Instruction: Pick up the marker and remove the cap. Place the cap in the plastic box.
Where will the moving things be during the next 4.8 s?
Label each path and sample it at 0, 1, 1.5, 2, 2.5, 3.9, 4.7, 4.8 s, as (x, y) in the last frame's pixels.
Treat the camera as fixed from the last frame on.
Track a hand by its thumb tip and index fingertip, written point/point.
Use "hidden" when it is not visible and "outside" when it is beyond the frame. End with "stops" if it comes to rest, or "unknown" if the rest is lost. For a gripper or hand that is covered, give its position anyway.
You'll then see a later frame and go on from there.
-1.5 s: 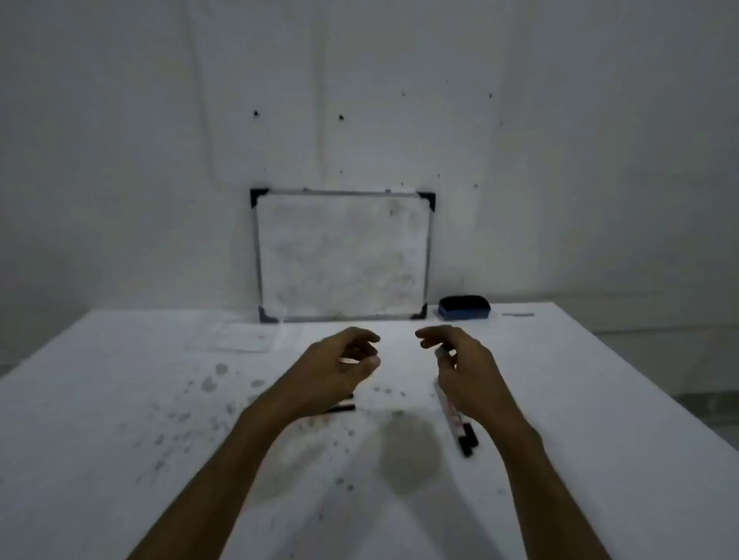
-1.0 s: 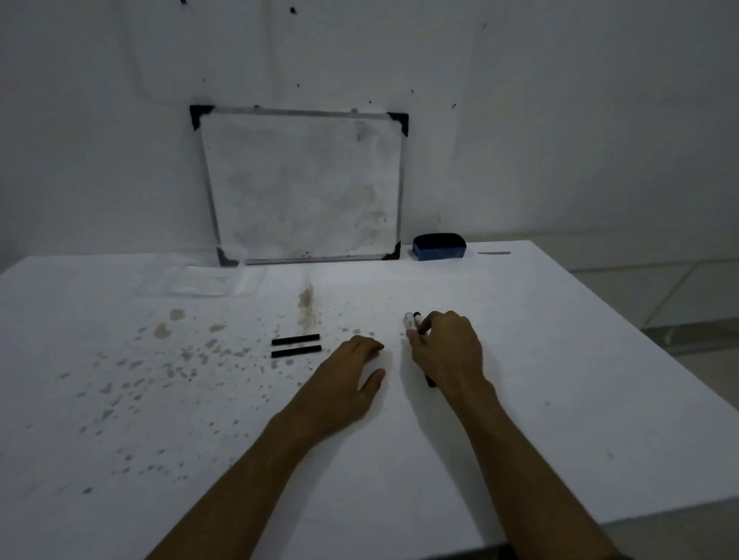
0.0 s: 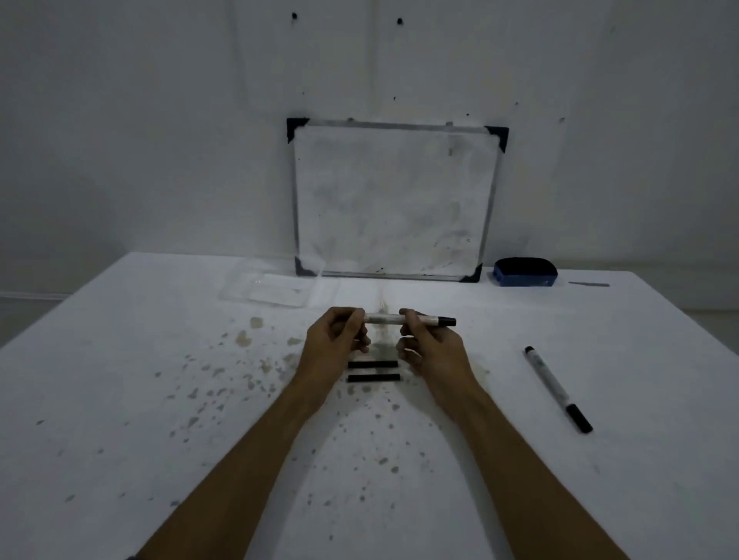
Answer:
white marker with black cap: (402, 320) (408, 316) (413, 315) (412, 313) (406, 316) (413, 303) (420, 314) (426, 314)
left hand: (359, 314)/(364, 319) (368, 318)/(371, 344) (368, 319)/(371, 327) (366, 316)/(366, 333) (365, 317)/(370, 350) (332, 310)/(372, 313) (365, 323)/(382, 327) (368, 327)/(379, 328)
right hand: (408, 313)/(398, 318) (389, 309)/(380, 328) (396, 305)/(384, 324) (391, 304)/(379, 326) (382, 309)/(375, 329) (382, 306)/(380, 313) (402, 303)/(395, 324) (412, 303)/(398, 321)

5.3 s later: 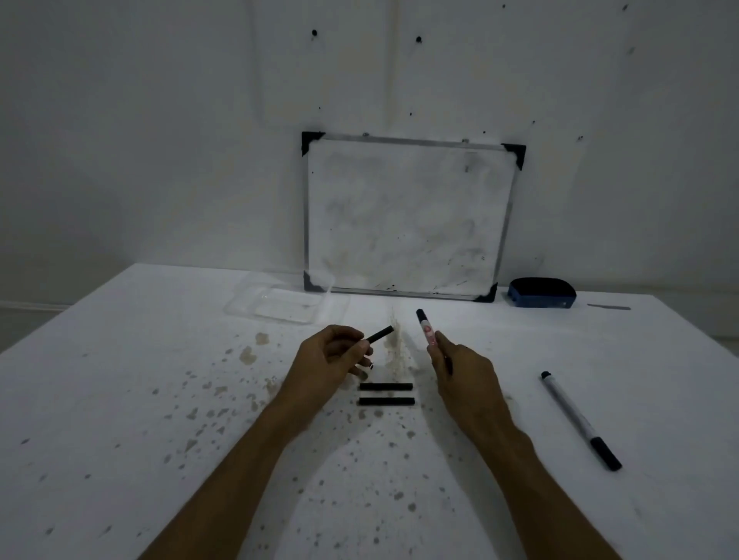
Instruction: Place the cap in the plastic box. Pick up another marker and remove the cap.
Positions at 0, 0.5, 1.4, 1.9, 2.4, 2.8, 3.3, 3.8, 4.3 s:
white marker with black cap: (432, 337) (422, 352) hidden hidden (423, 353) (417, 347) (362, 371) (339, 364) (347, 372)
black ink cartridge: (375, 337) (374, 352) (279, 282) (273, 297) stops
black ink cartridge: (386, 387) (386, 387) (386, 387) (386, 387) (386, 387) (386, 387) (386, 387) (381, 374) (398, 355)
left hand: (364, 344)/(363, 340) (365, 346)/(367, 346) (266, 335)/(229, 317) (262, 336)/(223, 323) (342, 388)/(328, 349) (348, 382)/(339, 336) (354, 375)/(356, 357) (338, 366)/(344, 347) (356, 378)/(356, 353)
right hand: (433, 342)/(432, 335) (418, 352)/(422, 338) (290, 285)/(295, 282) (282, 273)/(286, 267) (425, 367)/(433, 343) (439, 364)/(439, 361) (401, 367)/(391, 362) (399, 385)/(392, 375) (422, 357)/(410, 360)

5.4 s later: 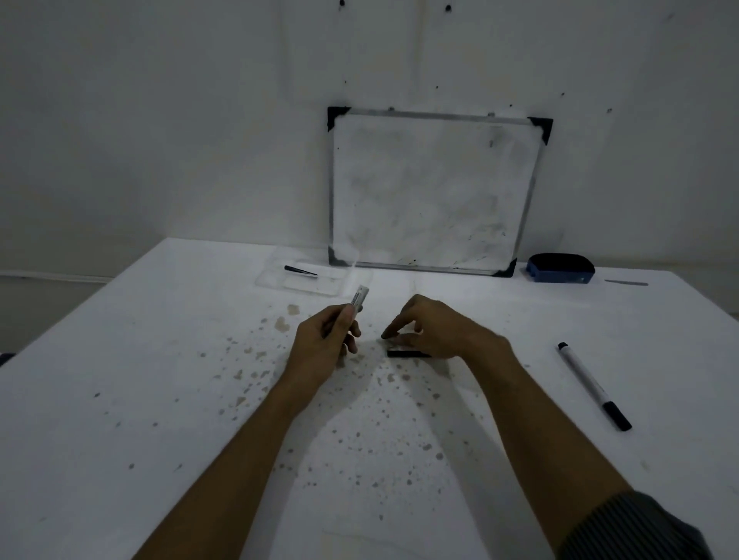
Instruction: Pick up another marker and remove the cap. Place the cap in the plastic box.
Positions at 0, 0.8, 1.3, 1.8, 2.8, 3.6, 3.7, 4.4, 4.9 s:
white marker with black cap: (351, 309) (385, 342) (386, 340) (384, 341) (444, 309) (496, 288) (497, 288) (500, 297) (500, 297)
white marker with black cap: (595, 386) (595, 386) (595, 386) (595, 386) (595, 386) hidden hidden hidden (515, 346)
small white marker end plug: hidden (426, 327) (415, 324) (407, 328) (439, 264) hidden hidden hidden hidden
left hand: (349, 309)/(361, 312) (392, 343)/(394, 327) (386, 339)/(394, 331) (379, 337)/(392, 347) (440, 282)/(447, 294) (451, 316)/(438, 291) (452, 316)/(439, 291) (512, 393)/(507, 361) (480, 362)/(485, 345)
right hand: (391, 337)/(382, 333) (435, 317)/(429, 310) (421, 321)/(416, 314) (413, 328)/(406, 323) (448, 312)/(447, 309) (503, 298)/(510, 308) (501, 296)/(511, 308) (554, 350)/(569, 340) (535, 352)/(533, 351)

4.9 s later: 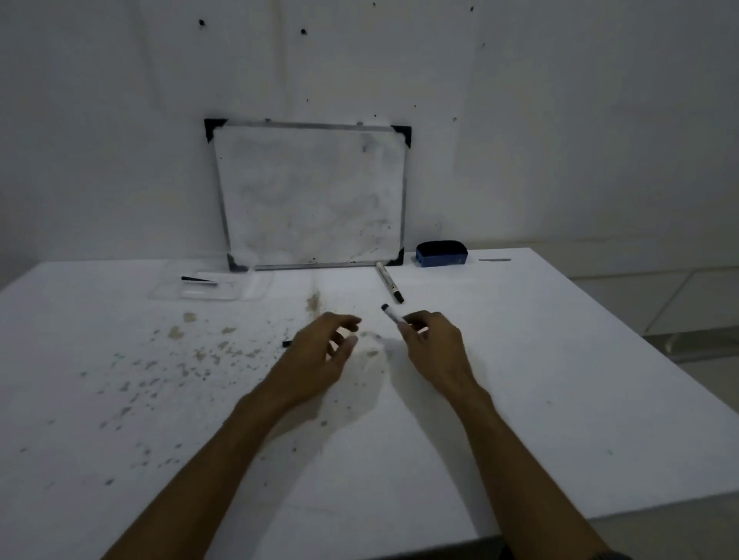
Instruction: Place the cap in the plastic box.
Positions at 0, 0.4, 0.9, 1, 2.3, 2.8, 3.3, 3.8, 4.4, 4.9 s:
white marker with black cap: (400, 322) (312, 319) (291, 327) (289, 326) (325, 329) (317, 333) (318, 336) (311, 336) (270, 322) (276, 328)
left hand: (354, 336)/(360, 321) (277, 298)/(292, 297) (278, 310)/(277, 334) (278, 310)/(276, 335) (315, 326)/(315, 319) (311, 320)/(304, 345) (308, 336)/(307, 334) (303, 330)/(307, 326) (269, 317)/(278, 333) (278, 320)/(282, 316)
right hand: (405, 322)/(406, 322) (310, 303)/(303, 312) (299, 322)/(295, 330) (293, 321)/(289, 331) (341, 294)/(338, 337) (333, 294)/(330, 332) (328, 307)/(326, 339) (318, 296)/(322, 341) (349, 298)/(350, 325) (328, 303)/(328, 295)

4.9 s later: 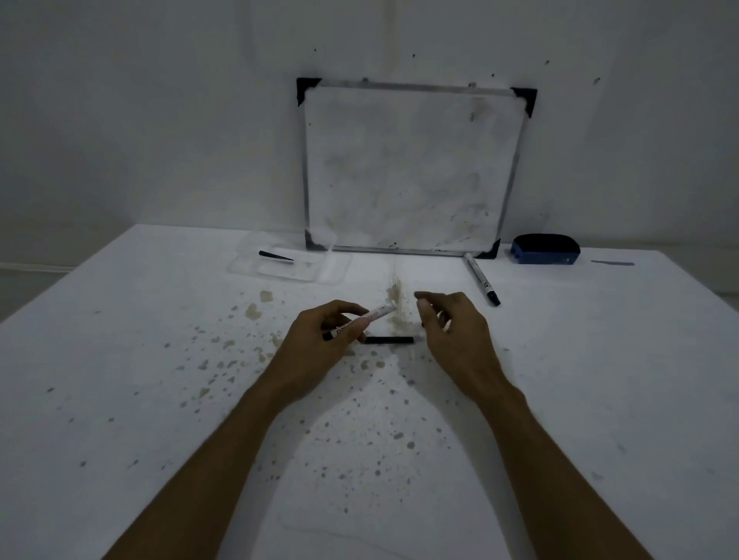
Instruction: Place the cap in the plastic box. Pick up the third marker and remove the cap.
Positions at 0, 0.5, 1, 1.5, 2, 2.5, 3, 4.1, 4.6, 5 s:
white marker with black cap: (359, 322) (361, 307) (394, 317) (360, 299) (315, 290) (343, 324) (337, 345) (328, 351) (332, 301) (298, 288)
black ink cartridge: hidden hidden hidden (422, 315) (400, 309) (390, 316) (303, 239) (283, 256) stops
left hand: (365, 316)/(368, 310) (369, 302)/(350, 280) (399, 311)/(408, 313) (363, 289)/(371, 294) (318, 282)/(334, 312) (344, 309)/(340, 322) (265, 295)/(242, 288) (278, 319)/(266, 303) (338, 309)/(341, 284) (299, 283)/(318, 278)
right hand: (421, 301)/(419, 290) (407, 302)/(393, 304) (456, 278)/(408, 280) (421, 291)/(400, 301) (411, 317)/(405, 307) (400, 320)/(397, 313) (306, 238)/(311, 238) (323, 354)/(309, 341) (338, 313)/(334, 298) (400, 338)/(402, 318)

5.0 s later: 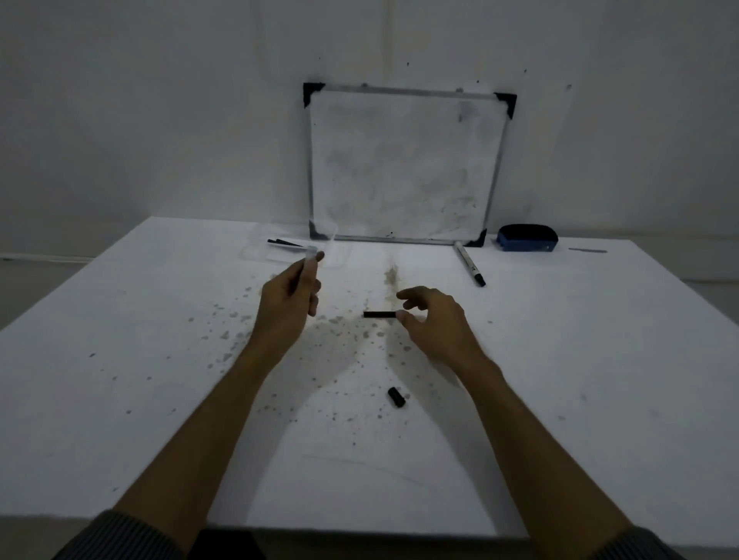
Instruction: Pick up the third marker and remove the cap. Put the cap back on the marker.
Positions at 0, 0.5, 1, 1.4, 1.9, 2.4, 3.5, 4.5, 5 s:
white marker with black cap: (307, 268) (332, 294) (341, 307) (345, 312) (350, 307) (341, 295) (342, 301) (350, 307) (359, 293)
black ink cartridge: (382, 314) (381, 306) (393, 290) (389, 297) (376, 290) hidden hidden hidden hidden
small black marker end cap: (396, 397) (396, 397) (396, 397) (396, 397) (396, 397) (396, 397) (393, 281) (371, 285) (358, 244)
left hand: (311, 260)/(327, 257) (336, 285)/(344, 279) (353, 304)/(359, 292) (358, 310)/(363, 295) (354, 299)/(367, 296) (342, 293)/(348, 284) (350, 294)/(353, 282) (348, 298)/(362, 302) (356, 266)/(367, 276)
right hand: (398, 310)/(399, 293) (392, 311)/(392, 307) (407, 286)/(402, 284) (405, 287)/(403, 286) (385, 291)/(382, 273) (355, 361)/(355, 357) (399, 281)/(388, 275) (381, 292)/(373, 286) (402, 279)/(399, 274)

